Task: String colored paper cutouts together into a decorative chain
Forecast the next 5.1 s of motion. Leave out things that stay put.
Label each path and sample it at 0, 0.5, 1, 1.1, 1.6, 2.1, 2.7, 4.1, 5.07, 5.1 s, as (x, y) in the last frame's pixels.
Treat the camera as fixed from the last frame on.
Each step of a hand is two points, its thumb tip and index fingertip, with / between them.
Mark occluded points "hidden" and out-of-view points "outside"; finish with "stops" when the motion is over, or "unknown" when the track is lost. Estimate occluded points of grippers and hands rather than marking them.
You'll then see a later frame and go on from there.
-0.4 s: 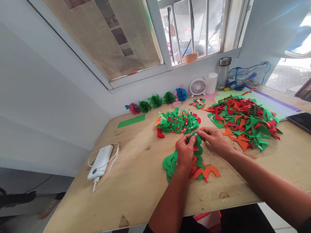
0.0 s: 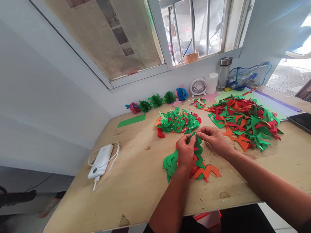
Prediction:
green paper cutout chain piece: (193, 136) (194, 136) (194, 136) (194, 136) (195, 136) (197, 139) (200, 141) (200, 135) (195, 135) (194, 136)
left hand: (196, 136)/(197, 136) (197, 136)/(197, 137) (198, 137)/(198, 136) (198, 136)/(198, 136) (197, 136)/(198, 136) (198, 136)/(198, 137) (202, 139)/(202, 139) (203, 143)/(200, 130) (196, 135)/(193, 131) (195, 135)/(193, 132)
right hand: (197, 133)/(197, 136) (197, 133)/(199, 138) (197, 131)/(201, 137) (198, 130)/(201, 137) (197, 133)/(199, 136) (198, 132)/(200, 136) (199, 131)/(202, 135) (203, 126)/(205, 133) (199, 135)/(199, 138) (199, 135)/(199, 138)

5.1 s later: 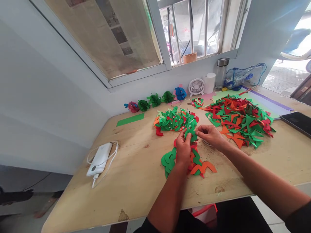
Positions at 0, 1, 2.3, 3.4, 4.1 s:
small dark thread snips: hidden (204, 133) (214, 125) (258, 115) (243, 119)
left hand: (192, 132)/(190, 130) (191, 134)/(190, 133) (226, 187)/(221, 175) (225, 141)/(226, 140) (211, 145)/(214, 142)
right hand: (196, 134)/(196, 136) (207, 136)/(207, 133) (211, 129)/(212, 124) (257, 114)/(253, 112) (241, 119)/(239, 117)

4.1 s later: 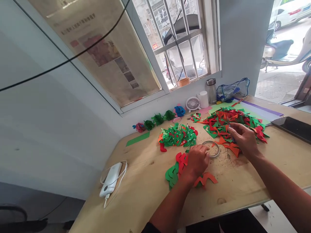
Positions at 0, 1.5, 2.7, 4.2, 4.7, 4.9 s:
small dark thread snips: (230, 127) (209, 134) (203, 132) (199, 130) (200, 129) (201, 128)
thin white tape roll: (211, 150) (202, 144) (199, 148) (199, 157) (195, 148) (196, 151)
left hand: (208, 154)/(210, 151) (203, 152)/(204, 153) (196, 146)/(196, 141) (195, 148)/(202, 146) (191, 144)/(195, 141) (193, 146)/(193, 140)
right hand: (227, 128)/(228, 125) (204, 137)/(207, 138) (198, 135)/(204, 139) (194, 132)/(198, 138) (194, 133)/(199, 136) (196, 132)/(199, 135)

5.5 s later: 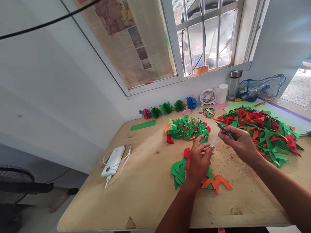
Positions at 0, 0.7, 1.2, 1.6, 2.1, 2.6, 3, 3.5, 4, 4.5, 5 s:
small dark thread snips: (225, 131) (220, 130) (209, 138) (208, 140) (207, 140) (206, 140) (206, 140) (206, 140) (206, 140) (211, 142) (212, 139)
thin white tape roll: (210, 151) (206, 157) (200, 153) (200, 154) (201, 154) (202, 155) (202, 156) (201, 156) (201, 157) (202, 156) (203, 150)
left hand: (214, 148)/(215, 144) (208, 142)/(209, 142) (199, 139)/(199, 139) (200, 139)/(199, 139) (202, 140)/(201, 140) (204, 141)/(202, 141) (204, 140)/(203, 141) (203, 141)/(201, 143) (203, 141)/(202, 144) (204, 142)/(203, 144) (206, 142)/(202, 140)
right hand: (218, 135)/(220, 137) (216, 134)/(215, 136) (212, 139)/(212, 146) (210, 141)/(213, 149) (210, 142)/(212, 150) (210, 143)/(211, 149) (209, 142)/(211, 149) (208, 142)/(210, 148) (208, 144)/(210, 149) (207, 144)/(209, 148) (209, 142)/(210, 146)

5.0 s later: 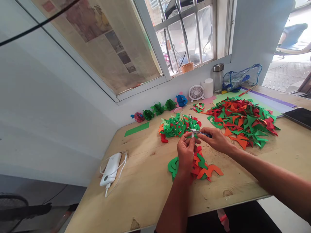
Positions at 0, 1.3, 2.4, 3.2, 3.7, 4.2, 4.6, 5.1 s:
thin white tape roll: (193, 144) (193, 149) (193, 150) (188, 150) hidden hidden hidden hidden
left hand: (195, 136)/(192, 135) (196, 136)/(194, 139) (195, 137)/(193, 139) (190, 136)/(188, 134) (192, 136)/(188, 134) (190, 136)/(182, 131) stops

